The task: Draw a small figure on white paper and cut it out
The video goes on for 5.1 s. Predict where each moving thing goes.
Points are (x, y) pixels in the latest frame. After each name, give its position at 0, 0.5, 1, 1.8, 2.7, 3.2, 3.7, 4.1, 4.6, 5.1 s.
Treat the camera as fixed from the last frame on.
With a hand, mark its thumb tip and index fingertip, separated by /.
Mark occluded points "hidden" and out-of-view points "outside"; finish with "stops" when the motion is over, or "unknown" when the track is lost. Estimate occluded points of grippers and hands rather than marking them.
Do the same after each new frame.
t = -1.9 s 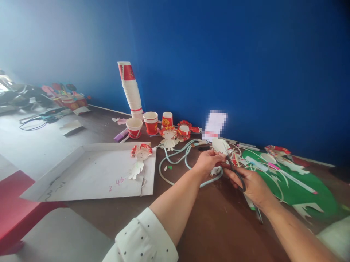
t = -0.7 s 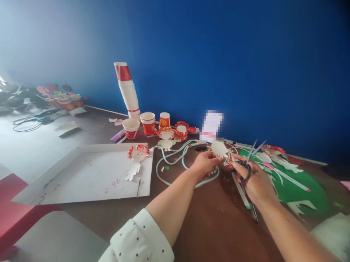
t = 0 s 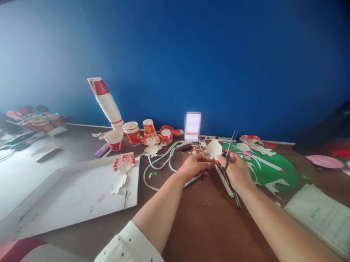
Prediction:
black-handled scissors: (228, 156) (231, 151) (232, 150) (230, 152) (228, 153) stops

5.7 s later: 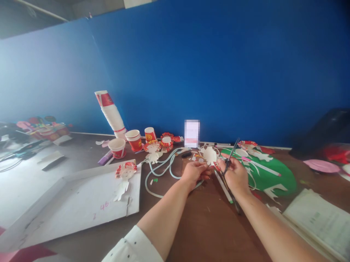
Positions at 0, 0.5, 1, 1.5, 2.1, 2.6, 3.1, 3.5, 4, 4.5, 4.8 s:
white paper figure cutout: (210, 156) (209, 157) (198, 154) stops
black-handled scissors: (228, 162) (223, 162) (212, 167) (210, 172) (210, 170) stops
left hand: (209, 165)/(209, 165) (215, 165)/(211, 164) (203, 158)/(202, 157) stops
right hand: (218, 159)/(220, 154) (213, 163)/(215, 155) (204, 168)/(204, 167) (203, 170)/(201, 171) (203, 170)/(201, 172) (202, 170)/(200, 172) (202, 169)/(200, 173) (203, 169)/(205, 178) (202, 170)/(201, 171) stops

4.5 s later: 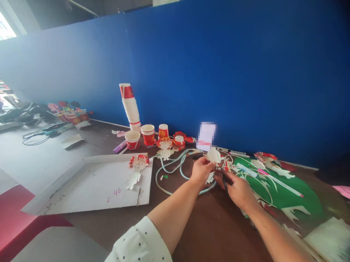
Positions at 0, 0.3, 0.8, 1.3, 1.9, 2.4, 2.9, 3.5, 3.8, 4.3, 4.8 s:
right hand: (216, 177)/(214, 172) (215, 176)/(212, 173) (216, 173)/(213, 177) (216, 174)/(213, 176) (216, 173)/(214, 177) (215, 174)/(216, 181) (215, 174)/(213, 176) (218, 173)/(215, 180) (217, 173)/(219, 185) (216, 174)/(219, 185) (216, 174)/(213, 177)

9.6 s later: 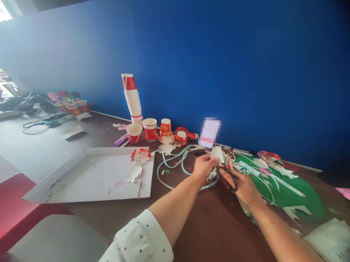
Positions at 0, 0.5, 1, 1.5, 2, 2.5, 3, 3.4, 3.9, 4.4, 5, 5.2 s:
right hand: (219, 171)/(221, 181) (219, 171)/(213, 174) (220, 170)/(217, 179) (221, 170)/(219, 178) (222, 170)/(216, 174) (223, 170)/(216, 173) (222, 170)/(216, 174) (223, 169)/(217, 172) (221, 170)/(216, 171) (221, 170)/(216, 172) (220, 170)/(217, 173) (221, 170)/(219, 177)

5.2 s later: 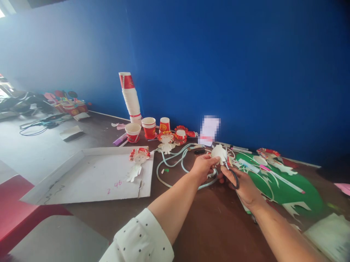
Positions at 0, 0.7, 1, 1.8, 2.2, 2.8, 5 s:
right hand: (221, 168)/(219, 175) (221, 168)/(222, 179) (222, 168)/(223, 179) (220, 168)/(224, 179) (220, 168)/(225, 180) (218, 169)/(221, 179) (223, 168)/(224, 179)

